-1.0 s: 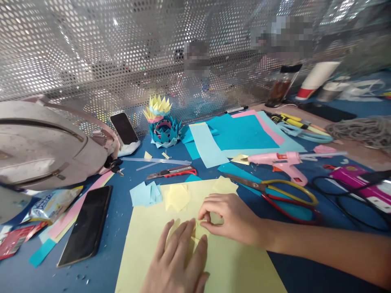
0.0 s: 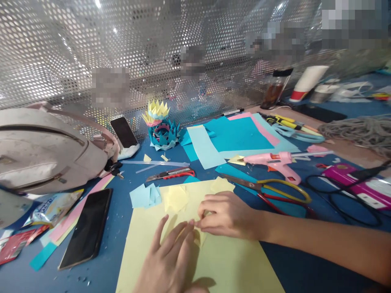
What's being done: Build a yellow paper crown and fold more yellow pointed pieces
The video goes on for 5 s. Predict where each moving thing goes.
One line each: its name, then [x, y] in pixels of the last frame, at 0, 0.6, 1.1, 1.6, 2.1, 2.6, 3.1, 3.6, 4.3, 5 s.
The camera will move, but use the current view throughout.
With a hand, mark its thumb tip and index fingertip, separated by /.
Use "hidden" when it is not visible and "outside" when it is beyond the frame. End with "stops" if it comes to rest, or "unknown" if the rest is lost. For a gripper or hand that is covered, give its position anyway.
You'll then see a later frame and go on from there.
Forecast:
folded yellow paper point: [200, 233] [201, 230] [203, 232] [203, 232] [203, 231] [203, 232] [202, 232] [204, 230] [202, 233] [204, 247]
left hand: outside/[197, 233] outside/[199, 232] [211, 284]/[201, 232] [211, 281]/[199, 231] outside/[199, 232] [212, 284]/[200, 231] [211, 280]/[200, 232] [212, 284]/[201, 231] [193, 263]/[206, 247] [186, 251]/[211, 258]
right hand: [200, 228]/[201, 227] [200, 222]/[198, 217] [199, 216]/[204, 220] [202, 215]/[208, 221] [207, 219]/[213, 223] [205, 219]/[207, 219] [203, 222]/[209, 227] [209, 228]/[214, 228] [202, 215]/[203, 222] [201, 239]/[203, 236]

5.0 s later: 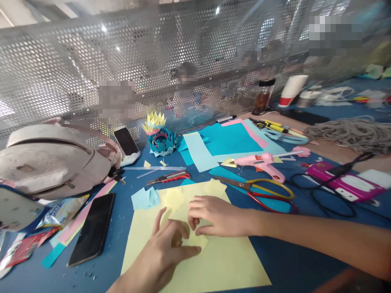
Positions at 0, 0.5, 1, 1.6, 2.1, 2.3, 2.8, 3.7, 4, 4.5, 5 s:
folded yellow paper point: [197, 240] [196, 239] [196, 240] [196, 241] [196, 241] [197, 243] [197, 245] [195, 242] [189, 245] [185, 247] [195, 244]
left hand: [181, 244]/[202, 249] [179, 238]/[194, 236] [186, 238]/[190, 234] [184, 238]/[191, 229] [186, 233]/[188, 238] [188, 234]/[188, 238] [188, 237]/[192, 246] [193, 249]/[194, 251] [180, 258]/[198, 249] [177, 263]/[199, 250] [180, 261]/[193, 266]
right hand: [195, 233]/[196, 231] [198, 235]/[197, 227] [198, 235]/[198, 228] [199, 237]/[198, 227] [200, 235]/[202, 234] [199, 233]/[204, 234] [200, 235]/[200, 237] [210, 245]/[205, 242] [204, 253]/[195, 245] [202, 251]/[188, 241] [204, 248]/[206, 235]

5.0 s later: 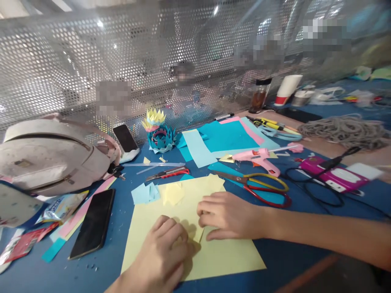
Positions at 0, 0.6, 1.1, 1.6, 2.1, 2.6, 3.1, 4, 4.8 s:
folded yellow paper point: [195, 234] [194, 225] [190, 219] [188, 216] [189, 228] [189, 222] [188, 227] [191, 215] [192, 213]
left hand: [181, 249]/[194, 254] [183, 241]/[193, 242] [177, 237]/[194, 227] [176, 230]/[188, 225] [187, 235]/[184, 226] [182, 224]/[186, 227] [190, 244]/[196, 239] [193, 241]/[196, 220] [186, 232]/[194, 219]
right hand: [204, 238]/[205, 226] [193, 227]/[197, 217] [193, 220]/[197, 220] [191, 214]/[194, 217] [194, 222]/[195, 223] [190, 221]/[192, 219] [189, 233]/[190, 225] [193, 214]/[190, 213] [194, 211]/[199, 215]

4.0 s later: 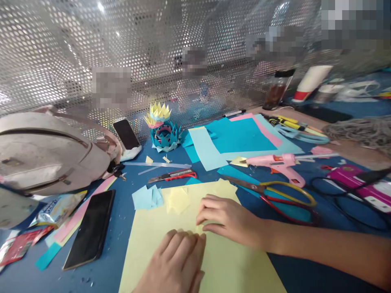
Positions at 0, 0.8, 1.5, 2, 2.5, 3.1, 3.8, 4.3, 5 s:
folded yellow paper point: [199, 230] [201, 228] [201, 232] [201, 231] [201, 230] [202, 234] [201, 235] [199, 236] [195, 221]
left hand: [203, 266]/[206, 238] [194, 253]/[204, 237] [193, 257]/[204, 241] [191, 253]/[202, 242] [189, 258]/[201, 247] [194, 270]/[210, 251] [194, 269]/[208, 252] [191, 266]/[205, 253] [190, 250]/[204, 236]
right hand: [201, 227]/[198, 226] [204, 226]/[209, 230] [202, 227]/[208, 228] [206, 226]/[205, 232] [207, 232]/[207, 232] [213, 243]/[214, 236] [211, 236]/[213, 235] [208, 246]/[198, 238] [216, 263]/[208, 248]

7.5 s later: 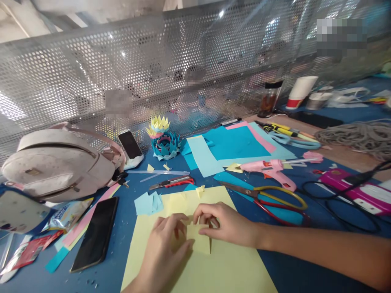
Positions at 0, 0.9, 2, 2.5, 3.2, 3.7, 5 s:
small yellow paper square: [199, 238] [195, 233] [198, 242] [196, 250] [188, 248] [195, 241] [195, 242]
left hand: [185, 238]/[188, 225] [181, 237]/[187, 234] [183, 233]/[188, 241] [181, 233]/[188, 241] [182, 251]/[186, 259] [182, 251]/[188, 250] [181, 255]/[187, 248]
right hand: [200, 233]/[197, 225] [198, 234]/[195, 228] [201, 233]/[193, 236] [206, 254]/[194, 249] [205, 259]/[191, 256] [202, 235]/[192, 237] [202, 239]/[203, 242]

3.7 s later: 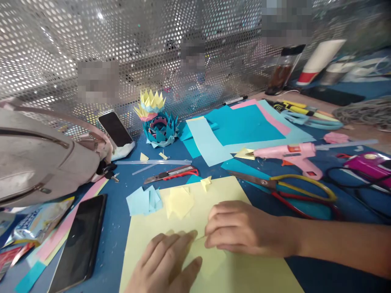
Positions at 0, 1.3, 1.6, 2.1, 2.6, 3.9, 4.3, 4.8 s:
small yellow paper square: [206, 248] [207, 251] [210, 257] [210, 262] [210, 265] stops
left hand: [190, 262]/[197, 259] [191, 269]/[196, 256] [194, 277]/[203, 267] [199, 277]/[205, 277] [198, 279]/[205, 278] [201, 282]/[206, 277] [201, 286]/[206, 277] [203, 284]/[212, 271]
right hand: [218, 246]/[204, 247] [219, 253]/[219, 253] [222, 261]/[219, 258] [226, 267]/[226, 267] [231, 277]/[225, 272] outside/[230, 281] outside/[230, 279] [233, 278]/[232, 280]

